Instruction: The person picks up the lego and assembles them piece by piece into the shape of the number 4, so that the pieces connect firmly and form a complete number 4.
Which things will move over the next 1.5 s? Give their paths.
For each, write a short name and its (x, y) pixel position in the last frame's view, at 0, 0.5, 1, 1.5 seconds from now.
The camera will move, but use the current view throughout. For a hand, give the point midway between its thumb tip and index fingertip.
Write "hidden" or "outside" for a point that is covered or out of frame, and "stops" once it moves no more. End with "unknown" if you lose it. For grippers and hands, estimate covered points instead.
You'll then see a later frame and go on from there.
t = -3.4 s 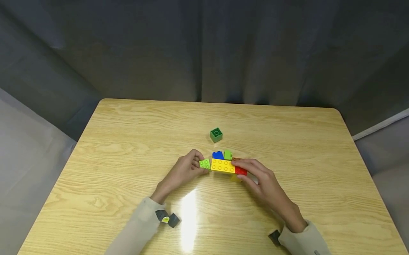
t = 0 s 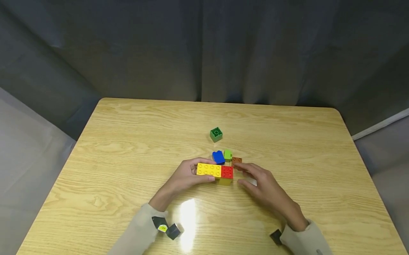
right hand: (241, 171) (234, 157) (222, 153) (221, 157)

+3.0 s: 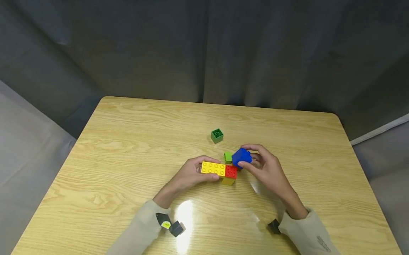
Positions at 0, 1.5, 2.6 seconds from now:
blue lego brick: (241, 157) (237, 167) (235, 167)
right hand: (246, 154) (238, 166) (245, 159)

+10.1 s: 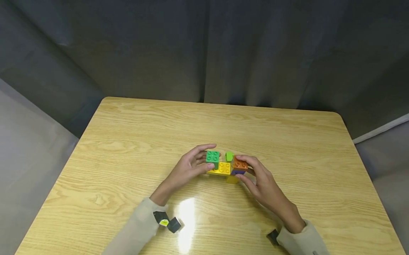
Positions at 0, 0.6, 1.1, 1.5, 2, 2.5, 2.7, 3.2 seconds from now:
dark green lego brick: (213, 159) (213, 162) (214, 163) (214, 164) (215, 164) stops

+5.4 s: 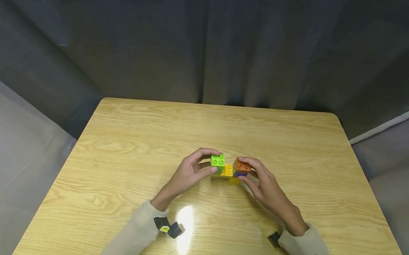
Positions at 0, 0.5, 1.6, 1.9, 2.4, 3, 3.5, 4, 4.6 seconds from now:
blue lego brick: (241, 174) (241, 174) (240, 174) (241, 173) (246, 158) (251, 160) (250, 158) (244, 155) (237, 149)
brown lego brick: (243, 166) (242, 166) (242, 166) (243, 164) (249, 143) (254, 142) (253, 140) (247, 139) (238, 138)
dark green lego brick: (218, 171) (216, 171) (216, 171) (217, 171) (217, 154) (217, 155) (217, 153) (214, 151) (213, 147)
lime green lego brick: (218, 161) (218, 161) (218, 161) (219, 161) (221, 140) (219, 138) (219, 137) (216, 136) (214, 135)
left hand: (223, 160) (224, 156) (226, 157) (226, 155) (226, 153) (226, 152) (226, 150) (221, 150) (221, 146)
right hand: (245, 168) (245, 168) (245, 168) (246, 166) (256, 155) (264, 158) (263, 157) (256, 158) (246, 150)

